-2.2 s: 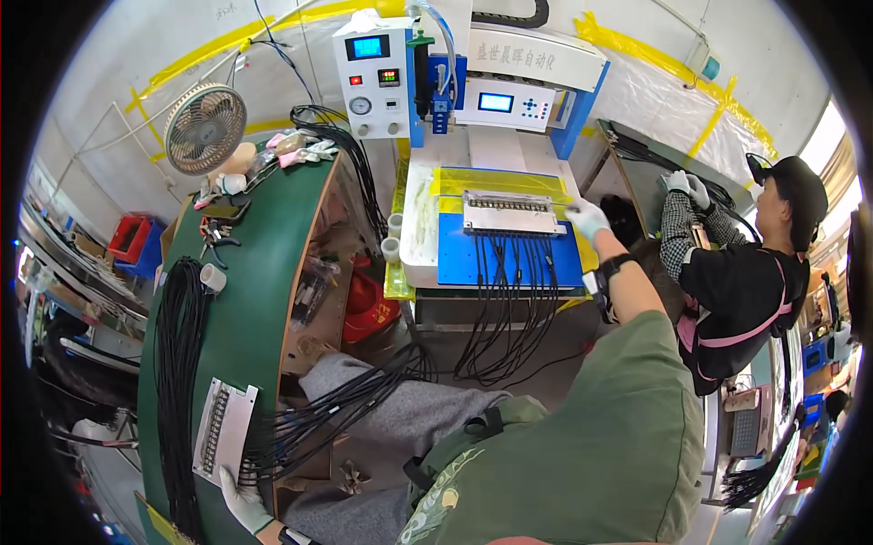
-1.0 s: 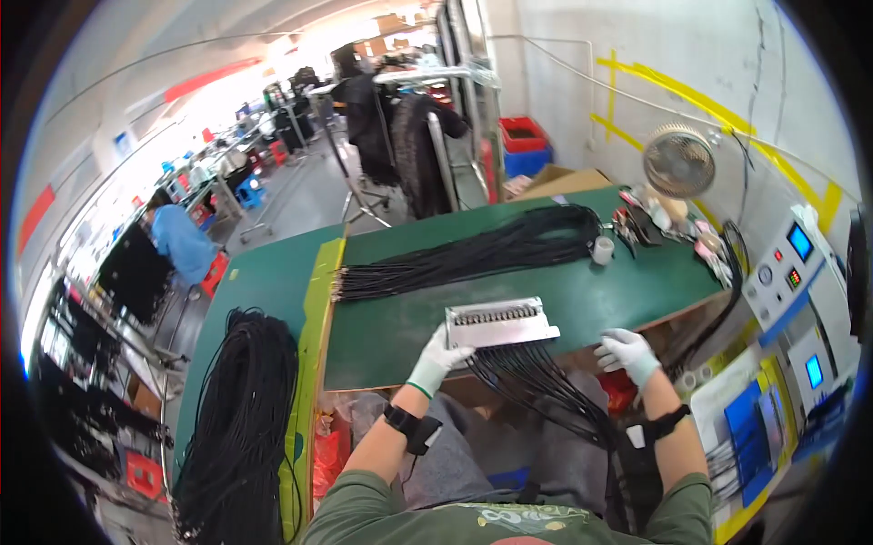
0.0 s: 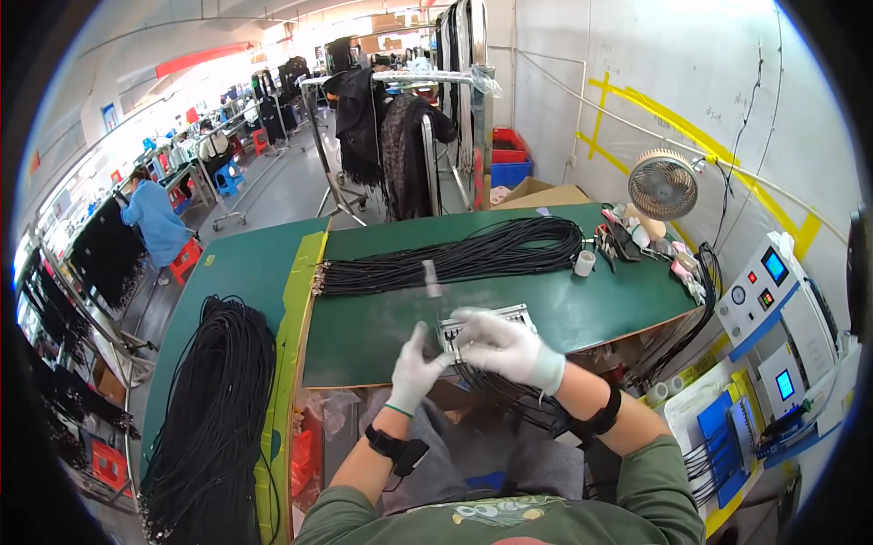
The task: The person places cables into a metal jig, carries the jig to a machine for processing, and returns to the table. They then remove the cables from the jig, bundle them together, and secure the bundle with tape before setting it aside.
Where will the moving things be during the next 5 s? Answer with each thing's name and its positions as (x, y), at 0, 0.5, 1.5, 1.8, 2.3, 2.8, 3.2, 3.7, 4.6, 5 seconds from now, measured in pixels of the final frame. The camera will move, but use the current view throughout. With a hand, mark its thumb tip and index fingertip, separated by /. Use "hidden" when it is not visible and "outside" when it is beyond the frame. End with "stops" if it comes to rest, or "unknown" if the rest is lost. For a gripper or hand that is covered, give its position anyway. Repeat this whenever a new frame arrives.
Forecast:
hinged metal cable jig: (488, 331) (447, 345) (438, 346) (442, 348) stops
small bunch of black cables: (525, 398) (525, 398) (509, 374) (511, 384) (528, 415) (472, 378) (435, 267) hidden hidden hidden
left hand: (452, 357)/(427, 330) (342, 369)/(323, 353) (445, 371)/(429, 329) (443, 374)/(429, 332) (500, 433)/(508, 386) (411, 315)/(442, 335) (341, 270)/(361, 274) (357, 337)/(354, 327) (348, 298)/(368, 257) (350, 288)/(354, 276)
right hand: (471, 352)/(461, 315) (569, 371)/(569, 357) (504, 361)/(489, 365) (507, 394)/(495, 402) (519, 438)/(506, 440) (549, 418)/(552, 403) (560, 240)/(556, 229) (470, 254)/(494, 248) (565, 311)/(559, 304) (554, 308)/(548, 304)

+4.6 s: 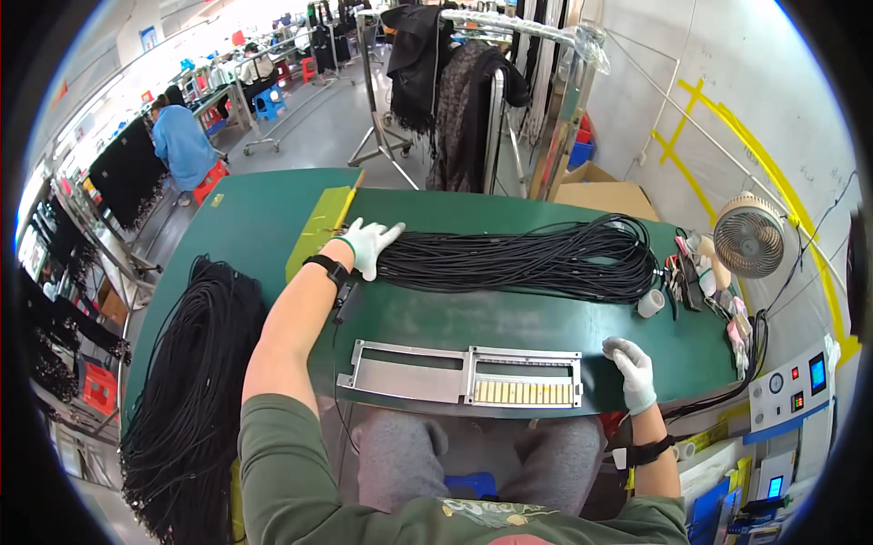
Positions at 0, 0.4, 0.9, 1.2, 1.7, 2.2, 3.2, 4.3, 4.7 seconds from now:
long looped bundle of black cables: (511, 262) (519, 260) (479, 259) (471, 260) (474, 259) (464, 278) (485, 277) (497, 279) (497, 279)
roll of clear tape: (651, 302) (651, 302) (651, 302) (651, 302) (651, 302) (651, 302) (655, 302) (622, 349) (602, 256)
left hand: (367, 273)/(399, 226) (372, 261)/(379, 246) (335, 260)/(353, 210) (503, 273)/(506, 210) (557, 285)/(547, 229) (545, 308)/(549, 262) (552, 305)/(552, 259) (573, 357)/(575, 341) (557, 316)/(557, 315)
right hand: (615, 352)/(610, 340) (603, 342)/(598, 335) (605, 344)/(607, 325) (578, 320)/(585, 280) (572, 308)/(583, 270) (581, 308)/(573, 245) (645, 317)/(653, 285) (614, 372)/(604, 342) (589, 274)/(596, 245)

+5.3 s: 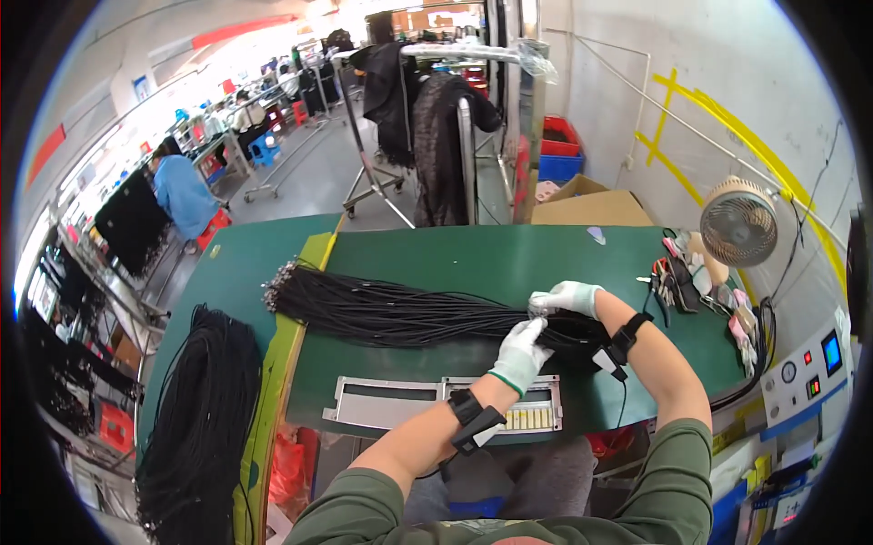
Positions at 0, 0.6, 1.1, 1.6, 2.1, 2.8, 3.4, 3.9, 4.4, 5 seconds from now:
long looped bundle of black cables: (436, 316) (425, 320) (433, 325) (462, 311) (444, 303) (443, 307) (442, 315) (426, 318) (417, 315) (447, 303)
roll of clear tape: (542, 302) (545, 303) (544, 313) (542, 323) (539, 335) (530, 345) (550, 286) (521, 282) (536, 258) (532, 293)
left hand: (533, 319)/(539, 318) (538, 325)/(541, 323) (532, 335)/(541, 331) (520, 325)/(536, 320) (533, 307)/(538, 288) (532, 299)/(539, 299) (525, 313)/(528, 315) (531, 341)/(533, 342) (528, 329)/(538, 325) (516, 335)/(516, 312)
right hand: (528, 309)/(539, 308) (536, 304)/(544, 304) (544, 296)/(535, 311) (559, 298)/(543, 314) (539, 357)/(528, 359) (536, 352)/(539, 339) (551, 296)/(558, 289) (519, 291)/(529, 281) (534, 265)/(547, 262) (529, 312)/(529, 284)

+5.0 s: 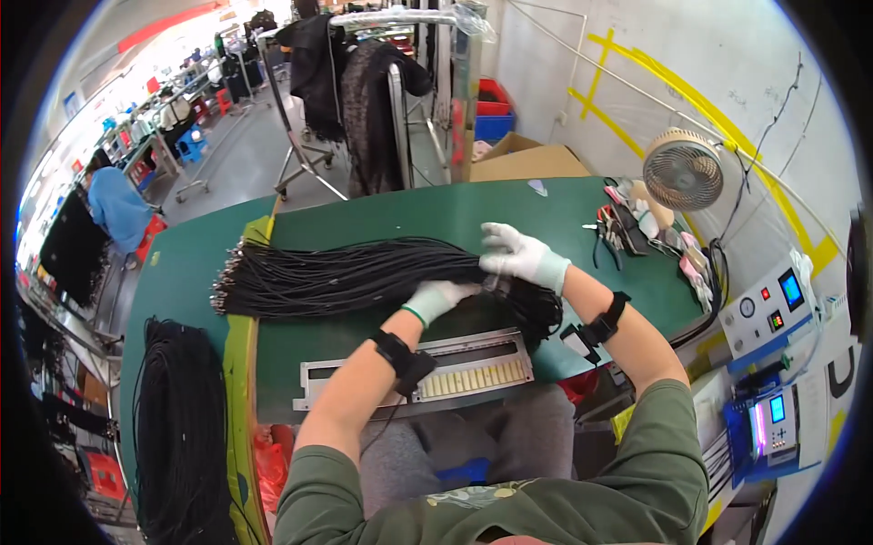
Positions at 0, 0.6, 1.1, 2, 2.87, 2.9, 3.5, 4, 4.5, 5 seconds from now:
long looped bundle of black cables: (396, 270) (401, 274) (397, 282) (376, 281) (402, 275) (400, 275) (400, 265) (384, 264) (428, 299) (232, 190)
roll of clear tape: (481, 250) (483, 296) (497, 261) (472, 289) (478, 313) (475, 315) (490, 223) (555, 229) stops
left hand: (469, 294)/(465, 272) (472, 261)/(500, 264) (489, 282)/(492, 259) (465, 261)/(484, 255) (483, 295)/(483, 294) (482, 298)/(485, 299) (460, 242)/(463, 225) (387, 305)/(402, 296) (311, 279)/(360, 256) (108, 242)/(137, 220)
right hand: (481, 270)/(476, 242) (485, 313)/(478, 280) (481, 270)/(481, 270) (489, 299)/(482, 263) (470, 287)/(482, 258) (468, 285)/(482, 258) (496, 235)/(496, 204) (513, 264)/(516, 229) (606, 349)/(598, 298) (319, 228)/(328, 183)

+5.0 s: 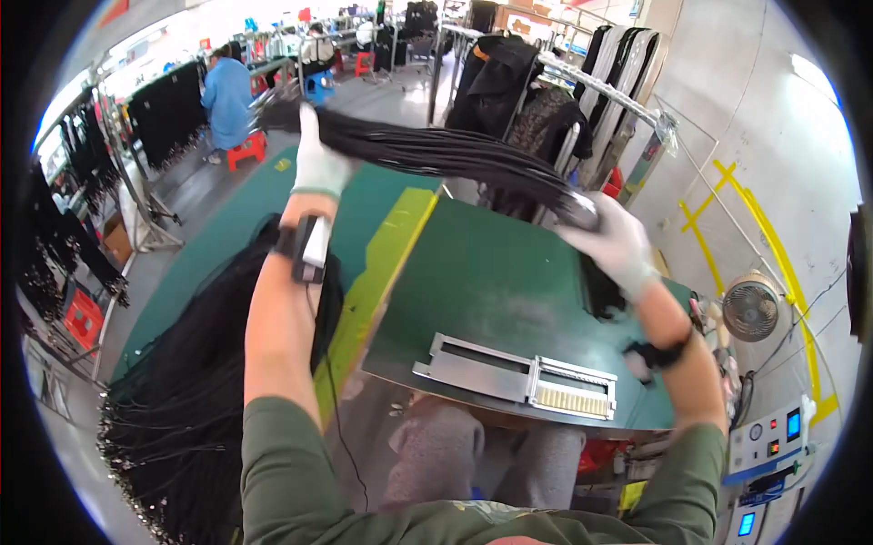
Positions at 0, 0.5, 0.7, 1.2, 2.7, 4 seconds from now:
long looped bundle of black cables: (443, 153) (333, 192) stops
left hand: (316, 112)/(351, 117) (459, 358)/(473, 343) (503, 385)/(510, 360) (489, 395)/(502, 344) stops
right hand: (564, 235)/(578, 207) (455, 338)/(448, 307) (520, 384)/(518, 352) (559, 418)/(587, 383) (558, 418)/(586, 391) (557, 422)/(586, 395)

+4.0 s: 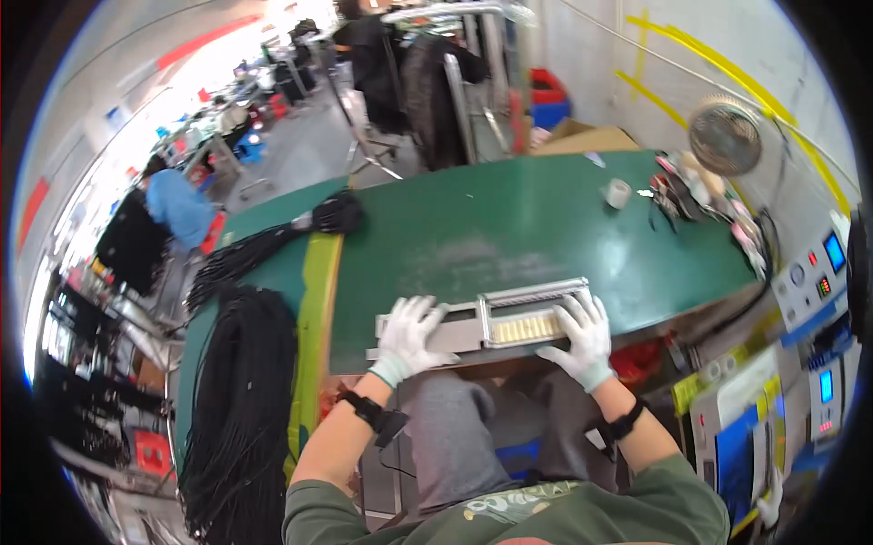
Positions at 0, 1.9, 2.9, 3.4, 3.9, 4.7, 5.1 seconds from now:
right hand: (538, 352)/(558, 311) (538, 348)/(557, 308) (536, 348)/(557, 308) (537, 348)/(557, 309) (531, 344)/(552, 306) (557, 346)/(590, 307) (604, 374)/(641, 346)

